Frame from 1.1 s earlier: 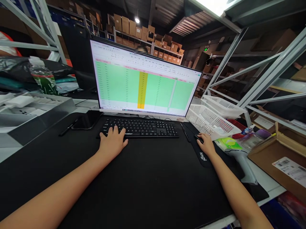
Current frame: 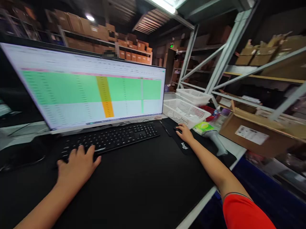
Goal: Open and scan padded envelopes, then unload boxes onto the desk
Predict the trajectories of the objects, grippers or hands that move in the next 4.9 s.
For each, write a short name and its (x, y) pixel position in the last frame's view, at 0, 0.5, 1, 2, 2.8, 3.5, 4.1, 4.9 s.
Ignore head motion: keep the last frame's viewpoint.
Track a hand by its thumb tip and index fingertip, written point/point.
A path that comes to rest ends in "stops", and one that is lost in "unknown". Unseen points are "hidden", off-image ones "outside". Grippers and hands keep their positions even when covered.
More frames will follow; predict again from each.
left hand: (100, 154)/(95, 147) (99, 151)/(94, 146) (98, 151)/(94, 146) (99, 151)/(94, 146) (100, 154)/(95, 147) (99, 153)/(80, 143) (103, 150)/(88, 144) (100, 152)/(89, 145)

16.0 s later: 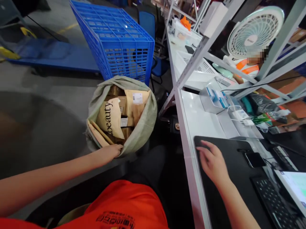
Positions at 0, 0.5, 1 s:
right hand: (202, 153)/(197, 148) (127, 119)/(126, 116) (114, 119)/(117, 121)

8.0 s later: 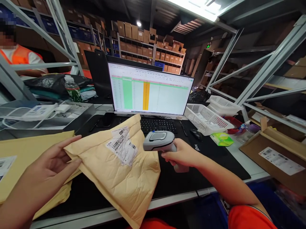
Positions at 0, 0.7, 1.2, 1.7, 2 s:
gray barcode scanner: (164, 144) (229, 158) (235, 162) stops
padded envelope with white labels: (122, 167) (116, 166) (127, 171) (136, 175) (141, 178)
left hand: (85, 157)/(79, 138) (100, 152)/(97, 148) unknown
right hand: (162, 157)/(161, 154) (223, 156)/(226, 160) (216, 147)/(221, 143) (194, 136)/(197, 130) (194, 136)/(196, 130)

